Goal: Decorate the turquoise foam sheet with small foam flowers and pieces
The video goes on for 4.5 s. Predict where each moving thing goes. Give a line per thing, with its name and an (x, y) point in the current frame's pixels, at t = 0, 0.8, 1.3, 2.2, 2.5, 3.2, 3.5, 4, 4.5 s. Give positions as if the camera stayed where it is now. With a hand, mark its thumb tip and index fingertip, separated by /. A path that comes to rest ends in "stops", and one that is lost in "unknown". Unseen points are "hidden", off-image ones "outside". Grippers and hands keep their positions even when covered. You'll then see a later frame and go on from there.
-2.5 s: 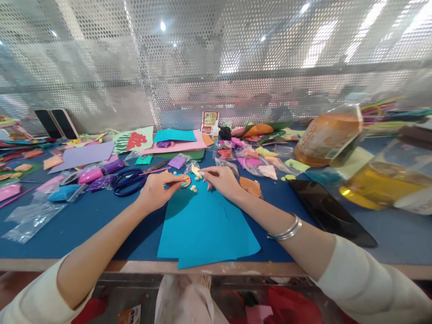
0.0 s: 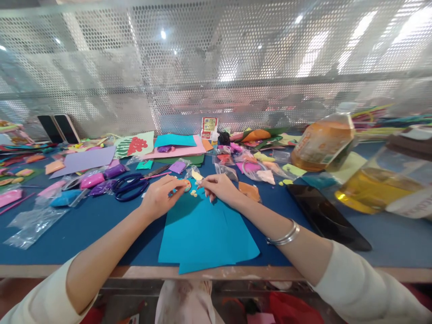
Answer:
left hand: (184, 188)/(186, 186) (188, 191)/(189, 188) (196, 193)/(197, 194) (193, 211)/(198, 196) (194, 210)/(198, 190) (196, 215)/(198, 192) stops

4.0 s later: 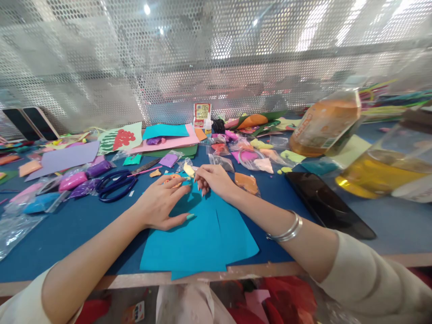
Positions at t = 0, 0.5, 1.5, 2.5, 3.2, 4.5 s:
left hand: (189, 215)/(192, 191) (190, 213)/(192, 189) (185, 195)/(186, 179) (179, 188)/(181, 187) (168, 180)/(169, 179) (175, 184)/(180, 179)
right hand: (193, 170)/(197, 181) (193, 171)/(196, 181) (192, 164)/(201, 181) (174, 186)/(184, 202) (187, 173)/(190, 183) (189, 172)/(189, 175)

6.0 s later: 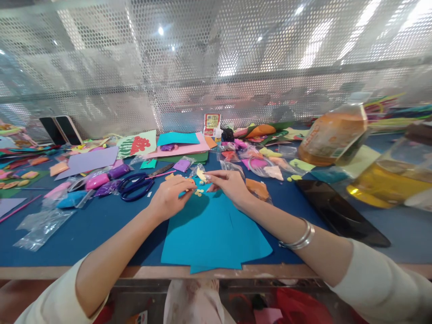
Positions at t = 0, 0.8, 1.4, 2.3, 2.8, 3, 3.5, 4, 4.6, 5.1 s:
left hand: (195, 190)/(197, 189) (202, 193)/(203, 192) (203, 195)/(204, 193) (206, 220)/(208, 197) (207, 221)/(208, 196) (206, 220)/(208, 195) (204, 217)/(206, 195) (201, 184)/(200, 177) (177, 169)/(175, 174) (180, 173)/(181, 172)
right hand: (205, 176)/(204, 176) (204, 173)/(211, 182) (204, 174)/(211, 184) (205, 174)/(211, 184) (204, 174)/(211, 185) (205, 174)/(211, 184) (204, 175)/(211, 185) (205, 180)/(203, 171) (212, 169)/(215, 168) (213, 165)/(217, 169)

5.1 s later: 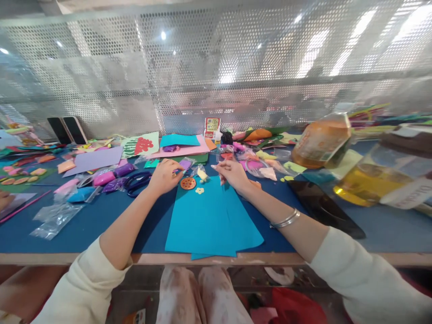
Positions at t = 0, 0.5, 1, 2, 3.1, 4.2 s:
pink clay in clear plastic bag: (253, 166) (253, 166) (253, 166) hidden (257, 150) (211, 180)
clear tape ring: (256, 168) (256, 168) (253, 165) (266, 152) (250, 161) (250, 161)
left hand: (183, 173)/(183, 171) (181, 172)/(181, 173) (182, 175)/(181, 177) (182, 176)/(180, 178) (181, 174)/(181, 175) (196, 176)/(193, 172)
right hand: (213, 165)/(217, 168) (255, 155)/(253, 159) (251, 167)/(253, 163) (256, 156)/(264, 151) (254, 152)/(257, 152) (202, 185)/(205, 168)

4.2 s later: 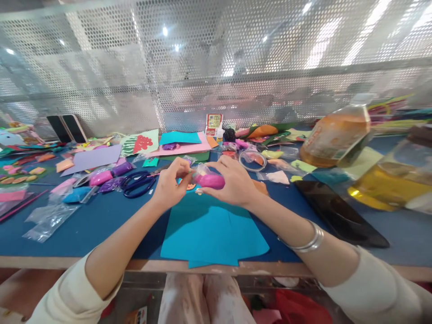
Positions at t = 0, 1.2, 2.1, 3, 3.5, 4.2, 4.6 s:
pink clay in clear plastic bag: (211, 181) (215, 190) (219, 186) (220, 184) (219, 182) (221, 175) (228, 173)
left hand: (195, 176)/(191, 172) (210, 190)/(208, 188) (202, 185)/(202, 194) (211, 183)/(208, 183) (208, 183)/(211, 180) (205, 178)/(204, 175) (202, 179)/(206, 173)
right hand: (201, 187)/(204, 168) (207, 196)/(217, 196) (212, 166)/(228, 181) (214, 163)/(210, 177) (214, 168)/(218, 191) (214, 166)/(223, 180) (222, 162)/(237, 179)

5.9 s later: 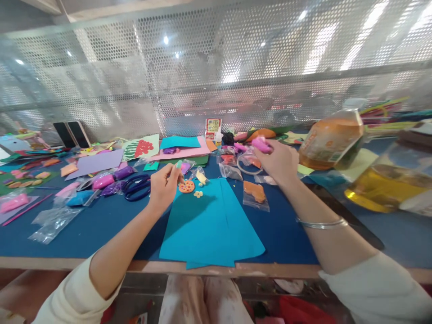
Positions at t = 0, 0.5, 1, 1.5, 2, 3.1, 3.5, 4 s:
pink clay in clear plastic bag: (261, 145) (251, 165) stops
left hand: (180, 166)/(180, 180) (203, 186)/(202, 180) (202, 186)/(206, 182) (191, 178)/(196, 174) (194, 181)/(192, 182) (199, 188)/(197, 190) (198, 186)/(197, 189) (201, 189)/(203, 190)
right hand: (251, 150)/(257, 146) (210, 174)/(217, 187) (204, 183)/(210, 191) (213, 176)/(211, 185) (209, 182)/(205, 190) (209, 186)/(210, 196) (209, 185)/(211, 196) (208, 185)/(216, 194)

